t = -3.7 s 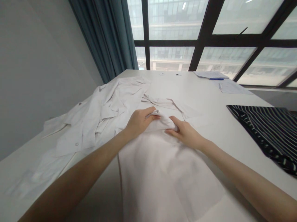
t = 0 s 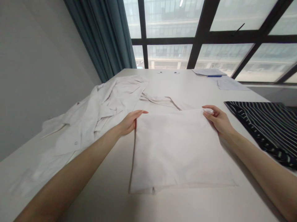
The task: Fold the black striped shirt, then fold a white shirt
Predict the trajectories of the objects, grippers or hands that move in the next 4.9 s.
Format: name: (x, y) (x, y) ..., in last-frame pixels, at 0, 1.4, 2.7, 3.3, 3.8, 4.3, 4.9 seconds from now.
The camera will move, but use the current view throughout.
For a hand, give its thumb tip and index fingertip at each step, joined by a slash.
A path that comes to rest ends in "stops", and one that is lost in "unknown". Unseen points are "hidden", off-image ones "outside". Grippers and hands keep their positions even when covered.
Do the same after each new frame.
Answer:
folded white shirt: (178, 148) (181, 160) (183, 159) (181, 153) (185, 153) (173, 143) (168, 140)
left hand: (144, 113)/(147, 113) (158, 127)/(151, 126) (155, 123)/(146, 124) (149, 117)/(147, 120) (150, 115)/(146, 121) (142, 111)/(144, 110) (159, 132)/(163, 122)
right hand: (202, 113)/(203, 109) (185, 125)/(190, 123) (191, 121)/(200, 122) (198, 114)/(199, 119) (201, 111)/(201, 115) (187, 122)/(181, 119) (172, 144)/(167, 128)

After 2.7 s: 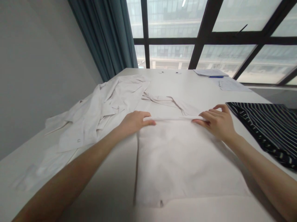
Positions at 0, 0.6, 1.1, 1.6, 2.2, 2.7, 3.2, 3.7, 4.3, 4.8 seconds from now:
folded white shirt: (185, 158) (183, 152) (187, 152) (174, 142) (169, 139) (171, 138) stops
left hand: (157, 122)/(149, 123) (152, 116)/(149, 119) (152, 114)/(148, 120) (144, 110)/(146, 109) (161, 131)/(165, 121) (164, 150)/(166, 134) (157, 173)/(166, 160) (156, 166)/(157, 170) (156, 167)/(161, 167) (154, 171)/(169, 174)
right hand: (193, 121)/(202, 121) (200, 114)/(201, 119) (204, 111)/(203, 115) (190, 122)/(183, 119) (174, 143)/(169, 128) (178, 166)/(170, 148) (184, 167)/(181, 165) (184, 170)/(183, 171) (182, 161)/(174, 145) (194, 141)/(186, 138)

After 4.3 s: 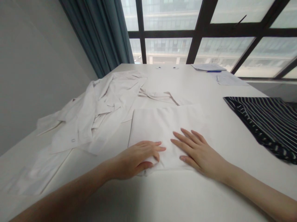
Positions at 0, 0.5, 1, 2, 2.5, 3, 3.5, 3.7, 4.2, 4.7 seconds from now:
left hand: (153, 164)/(158, 164) (152, 169)/(167, 170) (152, 170)/(168, 165) (152, 173)/(171, 167) (153, 168)/(170, 157) (154, 170)/(171, 165) (156, 177)/(172, 168) (157, 160)/(171, 154) (166, 122)/(164, 109) (155, 125)/(153, 111)
right hand: (180, 157)/(171, 141) (192, 137)/(183, 134) (199, 129)/(193, 124) (203, 121)/(206, 113) (195, 161)/(173, 144) (215, 161)/(198, 149) (217, 159)/(201, 148) (224, 154)/(205, 145) (174, 118)/(169, 111) (180, 119)/(178, 108)

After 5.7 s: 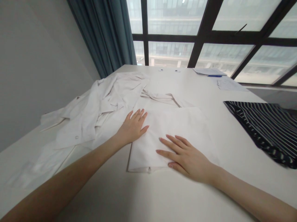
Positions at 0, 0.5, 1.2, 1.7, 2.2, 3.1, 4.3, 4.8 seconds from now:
left hand: (147, 125)/(147, 114) (164, 156)/(161, 130) (162, 175)/(171, 143) (162, 173)/(176, 160) (162, 165)/(175, 161) (161, 155)/(171, 147) (160, 150)/(170, 144) (159, 146)/(168, 140)
right hand: (168, 165)/(157, 152) (176, 148)/(166, 143) (191, 130)/(187, 120) (193, 128)/(192, 118) (187, 137)/(179, 131) (185, 140)/(176, 133) stops

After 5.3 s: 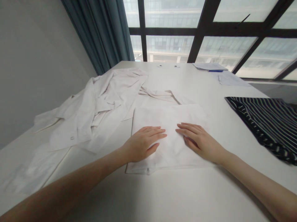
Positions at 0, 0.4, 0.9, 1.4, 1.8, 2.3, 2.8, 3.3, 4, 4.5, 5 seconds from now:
folded white shirt: (170, 134) (170, 134) (170, 134) (170, 134) (170, 134) (170, 134) (170, 134) (170, 134) (171, 137) (178, 145) (179, 149)
right hand: (186, 138)/(175, 131) (186, 138)/(175, 131) (186, 138)/(175, 131) (186, 138)/(175, 131) (186, 138)/(175, 131) (186, 138)/(176, 131) (186, 136)/(176, 130) (187, 134)/(182, 123) (196, 130)/(196, 134) (196, 120)/(193, 114) (200, 120)/(200, 120)

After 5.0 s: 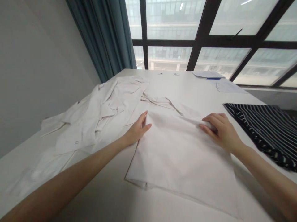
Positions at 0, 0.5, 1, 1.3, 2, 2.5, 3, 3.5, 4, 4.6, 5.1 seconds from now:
folded white shirt: (180, 154) (179, 159) (178, 158) (178, 159) (179, 156) (180, 157) (181, 158) stops
left hand: (152, 124)/(150, 113) (155, 118)/(150, 120) (155, 119)/(150, 120) (156, 124)/(153, 122) (158, 127)/(156, 120) (158, 130)/(157, 127) (161, 137)/(163, 131) (162, 139)/(166, 136) (164, 142)/(162, 137) (163, 140)/(163, 135) (162, 132)/(160, 132)
right hand: (200, 126)/(200, 125) (184, 126)/(184, 123) (172, 123)/(179, 126) (171, 127)/(173, 123) (173, 123)/(175, 123) (173, 129)/(170, 119) (173, 135)/(170, 129) (171, 141)/(167, 133) (167, 139)/(165, 134) (167, 139)/(167, 134) (168, 133)/(165, 127)

